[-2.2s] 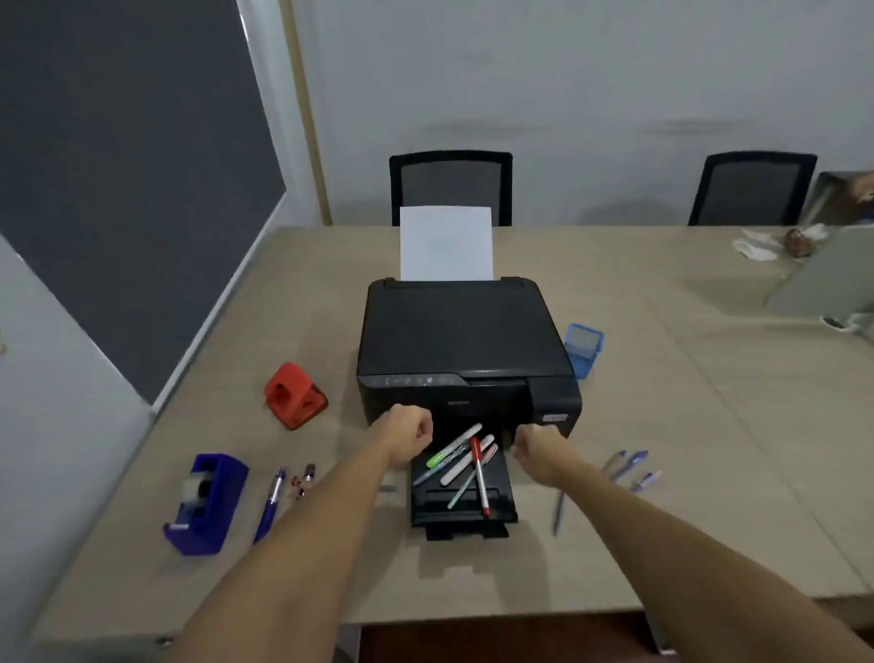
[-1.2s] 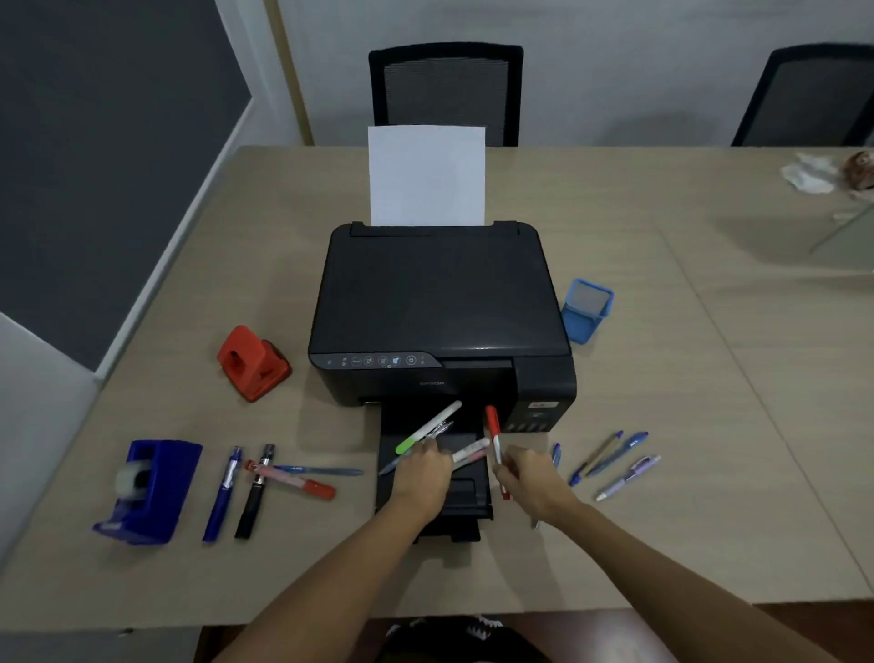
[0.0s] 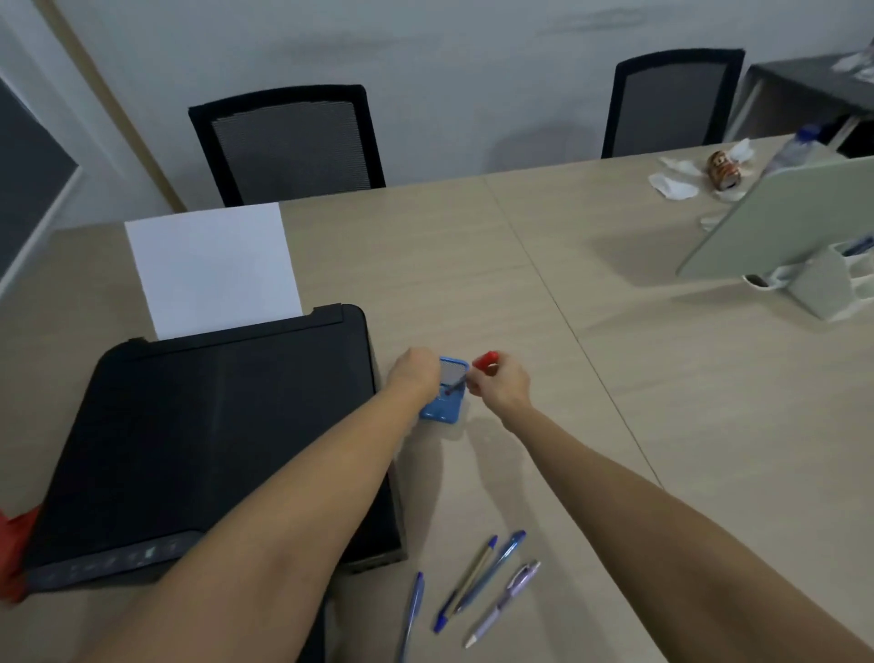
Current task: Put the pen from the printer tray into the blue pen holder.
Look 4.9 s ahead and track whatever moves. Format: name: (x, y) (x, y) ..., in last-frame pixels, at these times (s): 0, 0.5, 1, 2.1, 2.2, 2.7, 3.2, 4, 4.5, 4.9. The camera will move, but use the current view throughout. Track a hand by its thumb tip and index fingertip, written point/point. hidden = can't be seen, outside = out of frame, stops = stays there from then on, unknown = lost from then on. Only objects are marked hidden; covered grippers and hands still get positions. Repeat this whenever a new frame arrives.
white marker with red cap: (471, 375) (452, 370) stops
pastel green and pink pens: (374, 466) (427, 395) stops
white highlighter with green cap: (281, 558) (281, 558) (268, 582) (66, 599) (65, 543) (361, 375) (396, 385) (442, 398) stops
clear blue-grey pen: hidden hidden (205, 654) (273, 631) (277, 632) (489, 463) (454, 385) hidden hidden hidden
blue ballpoint pen: (411, 618) (411, 618) (411, 618) (411, 618) (411, 618) (411, 618) (411, 618) (421, 596) (423, 357) hidden
lavender click pen: (503, 603) (503, 603) (503, 603) (503, 603) (503, 603) (503, 603) (503, 603) (511, 581) (464, 381) (457, 388)
left hand: (428, 388)/(422, 372) (406, 381)/(411, 358) (186, 643)/(201, 629) outside outside (335, 373)/(335, 371) (428, 402)/(420, 390) (412, 638)/(408, 601) (422, 369)/(429, 369) (435, 377)/(427, 362)
right hand: (473, 375)/(474, 372) (459, 363)/(466, 347) (241, 606)/(238, 610) (336, 629)/(316, 594) (344, 630)/(326, 598) (532, 442)/(529, 448) (479, 379)/(467, 378) (538, 559)/(532, 565) (481, 369)/(484, 370) (487, 406)/(481, 398)

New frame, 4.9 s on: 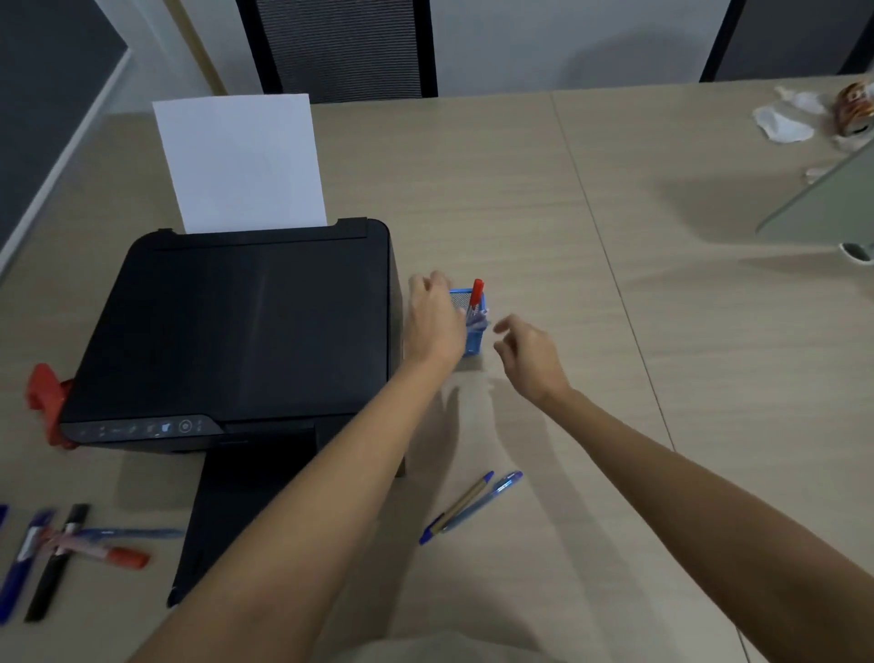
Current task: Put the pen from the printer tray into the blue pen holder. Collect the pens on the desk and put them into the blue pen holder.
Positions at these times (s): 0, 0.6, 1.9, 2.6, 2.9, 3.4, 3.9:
gold pen with blue tips: (456, 507) (479, 467) hidden hidden hidden hidden hidden
translucent blue capped pen: (482, 500) (513, 488) hidden hidden hidden hidden hidden
blue and black markers: (41, 563) (41, 563) (41, 563) (41, 563) (41, 558) (41, 548) outside
red marker and blue pen: (104, 545) (104, 545) (104, 545) (104, 545) (80, 544) (121, 518) (94, 495)
left hand: (452, 307)/(447, 291) (465, 470)/(462, 462) (401, 250)/(391, 236) outside (26, 570)/(36, 558) (24, 573)/(16, 551) outside
right hand: (505, 346)/(500, 337) (555, 484)/(556, 489) (458, 253)/(459, 250) (7, 453)/(7, 457) (50, 555)/(78, 547) (114, 528)/(120, 505) (87, 516)/(97, 500)

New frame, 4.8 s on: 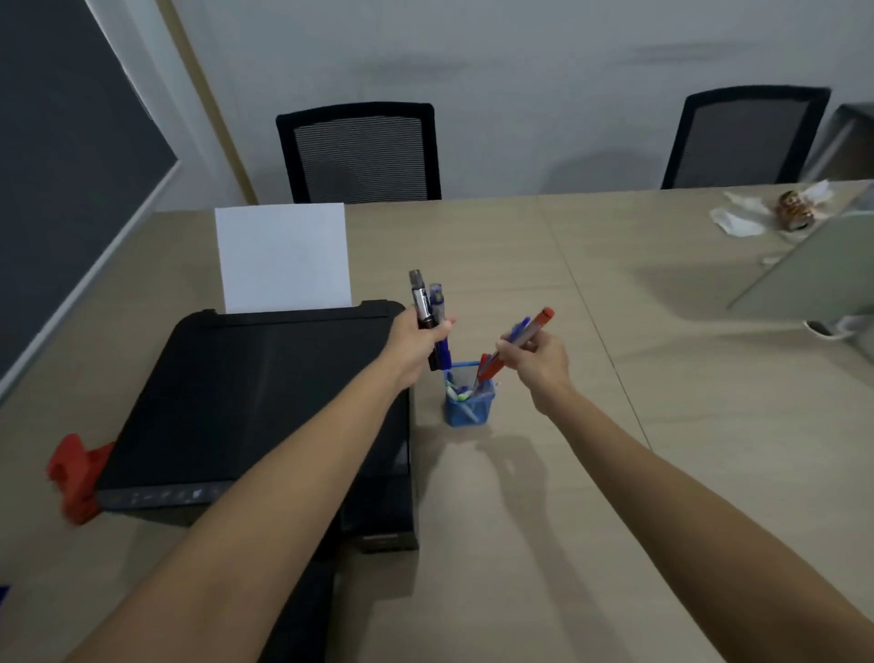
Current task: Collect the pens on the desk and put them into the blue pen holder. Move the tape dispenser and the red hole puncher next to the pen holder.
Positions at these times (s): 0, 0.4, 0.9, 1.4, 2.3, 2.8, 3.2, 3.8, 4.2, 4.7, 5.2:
blue and black markers: (432, 321) (459, 343) (462, 361) (458, 371) stops
red marker and blue pen: (515, 344) (498, 356) (497, 361) (480, 368) stops
blue tape dispenser: hidden hidden hidden hidden outside outside (41, 604) outside (174, 410) (515, 452) (473, 472)
red hole puncher: (78, 477) (78, 477) (78, 477) (78, 477) (78, 477) (78, 477) (57, 481) (2, 439) (193, 300) (558, 324) (539, 397)
left hand: (446, 330)/(444, 316) (472, 359)/(467, 345) (475, 369)/(483, 354) (465, 351)/(473, 356) (386, 274)/(403, 294) outside outside outside (47, 516)/(15, 494) (518, 516)/(490, 498) (500, 501)/(474, 495)
right hand: (498, 346)/(502, 339) (481, 363)/(486, 366) (485, 366)/(488, 372) (496, 363)/(491, 370) (472, 299)/(465, 308) (47, 417)/(62, 416) (51, 473)/(91, 463) (3, 433)/(15, 431) (211, 291)/(215, 295) (575, 320)/(577, 321) (551, 397)/(553, 402)

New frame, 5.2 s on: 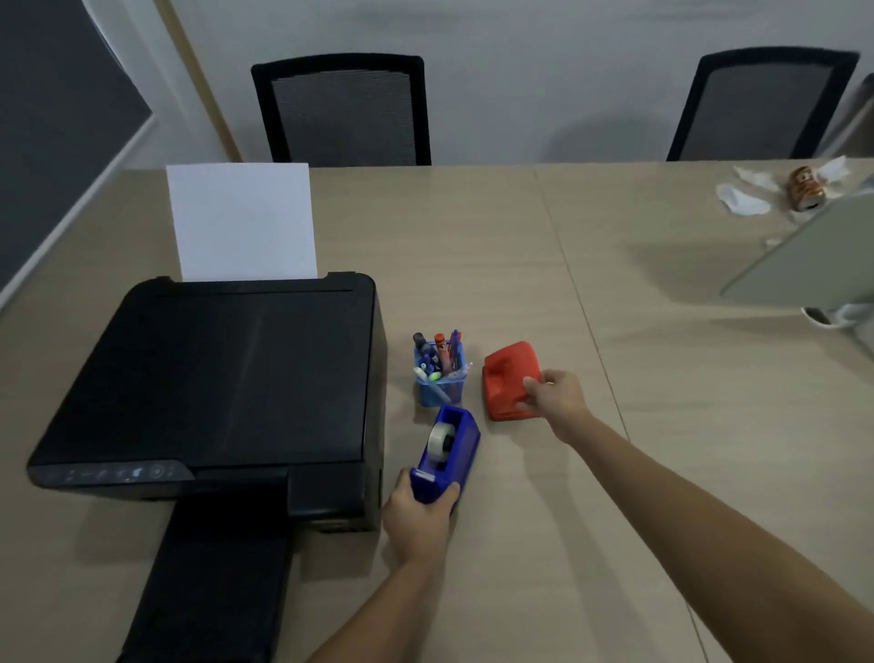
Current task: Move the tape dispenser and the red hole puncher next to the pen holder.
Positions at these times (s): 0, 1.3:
red hole puncher: (512, 381) (488, 387)
left hand: (460, 489)/(435, 482) (498, 485)/(424, 460)

